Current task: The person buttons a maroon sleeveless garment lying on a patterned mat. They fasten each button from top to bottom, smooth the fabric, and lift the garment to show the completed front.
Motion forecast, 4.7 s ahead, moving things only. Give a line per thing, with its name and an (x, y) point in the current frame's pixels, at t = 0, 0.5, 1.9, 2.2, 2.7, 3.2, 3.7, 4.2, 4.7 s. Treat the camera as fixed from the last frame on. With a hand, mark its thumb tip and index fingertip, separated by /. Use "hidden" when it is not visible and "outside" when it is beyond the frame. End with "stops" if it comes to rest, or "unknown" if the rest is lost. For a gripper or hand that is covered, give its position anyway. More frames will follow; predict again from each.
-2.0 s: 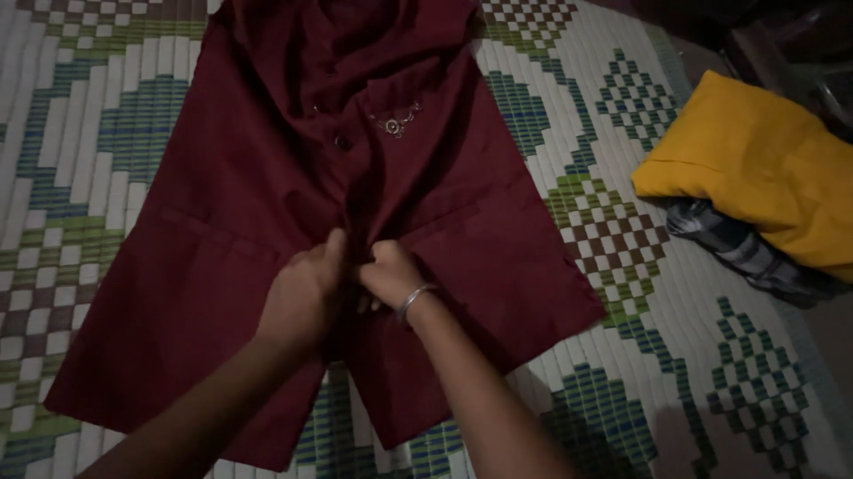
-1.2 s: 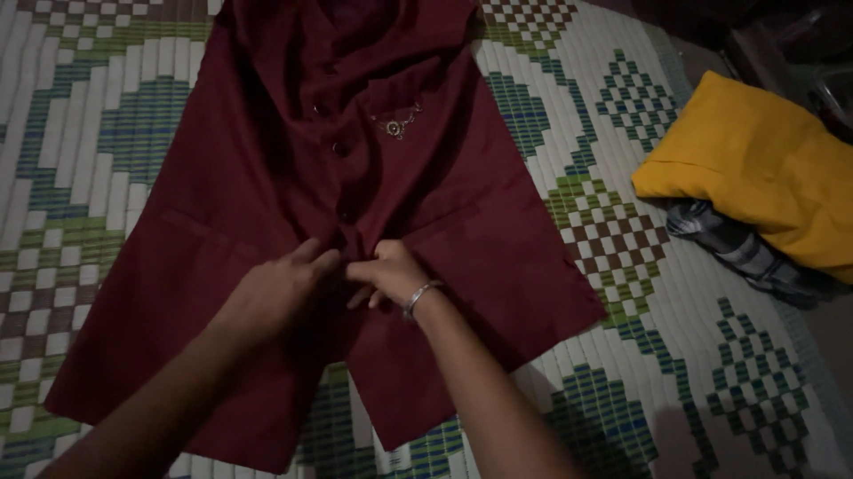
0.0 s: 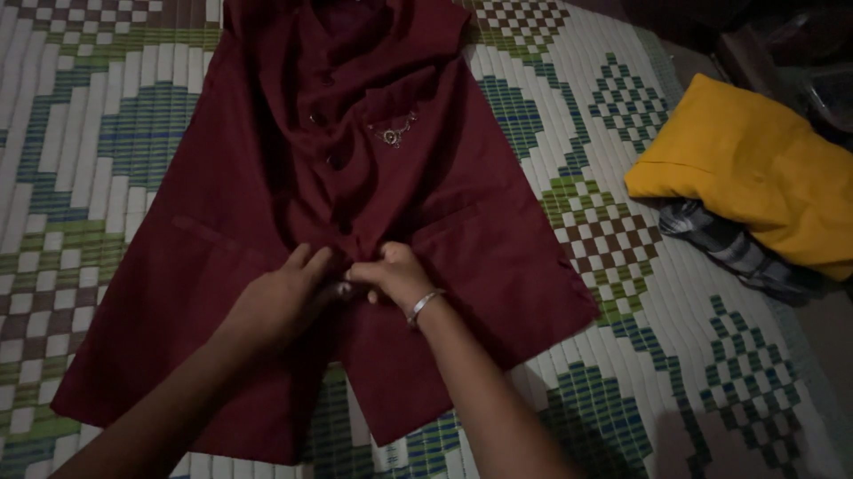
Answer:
maroon sleeveless vest: (336, 220) (335, 219) (334, 220) (335, 220) (336, 220) (333, 239) (317, 222) (308, 198) (307, 172)
left hand: (339, 286)/(335, 259) (338, 286)/(333, 264) (316, 266)/(307, 245) (309, 265)/(302, 253) (313, 295)/(324, 270) (291, 265)/(303, 240) (312, 188)/(274, 178) (306, 116)/(261, 65) (221, 265)/(181, 211)
right hand: (350, 271)/(357, 264) (352, 270)/(359, 263) (359, 234)/(361, 256) (361, 229)/(361, 257) (362, 233)/(364, 259) (369, 315)/(370, 268) (393, 242)/(401, 208) (383, 246)/(403, 205) (420, 249)/(446, 213)

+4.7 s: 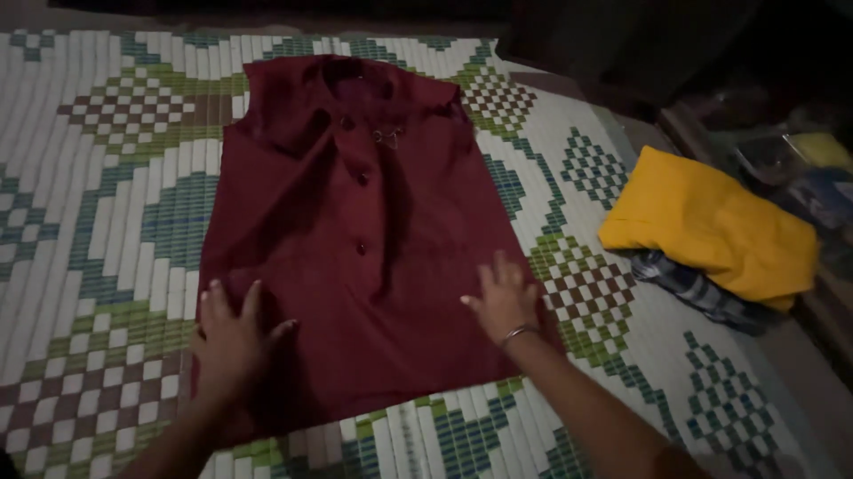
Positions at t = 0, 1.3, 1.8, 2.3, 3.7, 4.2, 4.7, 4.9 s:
maroon sleeveless vest: (367, 239) (369, 297) (366, 306) (373, 263) (365, 349) (373, 363) (357, 329) (356, 321)
left hand: (295, 326)/(260, 280) (219, 293)/(219, 291) (315, 315)/(310, 274) (343, 291)/(318, 246) (245, 282)/(216, 255) (202, 269)/(229, 256) (339, 280)/(311, 226) (331, 305)/(296, 260)
right hand: (465, 301)/(484, 267) (517, 365)/(520, 348) (425, 305)/(427, 271) (418, 270)/(428, 236) (446, 267)/(460, 236) (453, 243)/(459, 227) (428, 267)/(445, 220) (423, 283)/(455, 235)

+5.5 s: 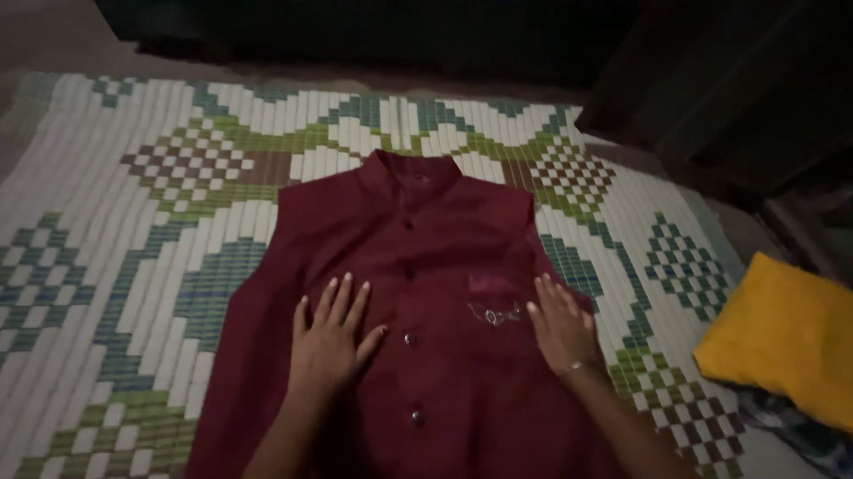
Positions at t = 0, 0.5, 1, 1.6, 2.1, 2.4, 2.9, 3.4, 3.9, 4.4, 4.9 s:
maroon sleeveless vest: (411, 339) (417, 370) (397, 372) (406, 385) (402, 370) (400, 360) (399, 354) (400, 327) (404, 335) (409, 361) (400, 396)
left hand: (382, 328)/(363, 282) (355, 293)/(324, 236) (334, 338)/(302, 283) (317, 269)/(285, 249) (285, 247)/(267, 218) (385, 314)/(371, 257) (389, 356)/(372, 299) (398, 379)/(379, 315) (385, 383)/(372, 333) outside/(345, 439) (287, 465)/(314, 410)
right hand: (529, 303)/(540, 276) (509, 294)/(542, 258) (488, 339)/(515, 270) (503, 293)/(508, 278) (522, 277)/(548, 230) (467, 312)/(478, 267) (438, 355)/(452, 313) (425, 361)/(445, 318) (427, 384)/(438, 340) (456, 444)/(459, 392) outside/(494, 476)

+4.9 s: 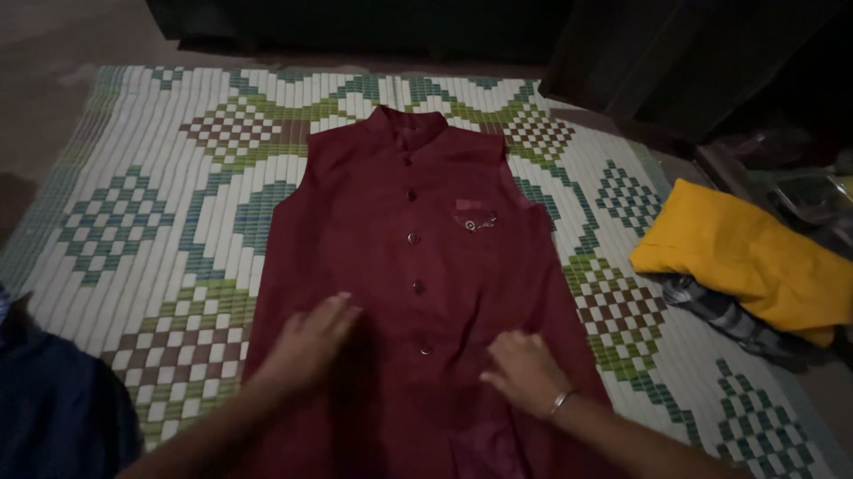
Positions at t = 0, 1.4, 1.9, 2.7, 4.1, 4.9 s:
maroon sleeveless vest: (417, 295) (427, 290) (425, 286) (412, 294) (410, 284) (387, 266)
left hand: (333, 347)/(351, 307) (427, 320)/(403, 303) (423, 341)/(410, 338) (349, 353)/(353, 306) (284, 243)/(284, 240) (159, 129)/(140, 105)
right hand: (484, 380)/(494, 355) (450, 327)/(450, 321) (445, 342)/(448, 330) (492, 322)/(509, 295) (533, 255)/(558, 229) (615, 171)/(624, 159)

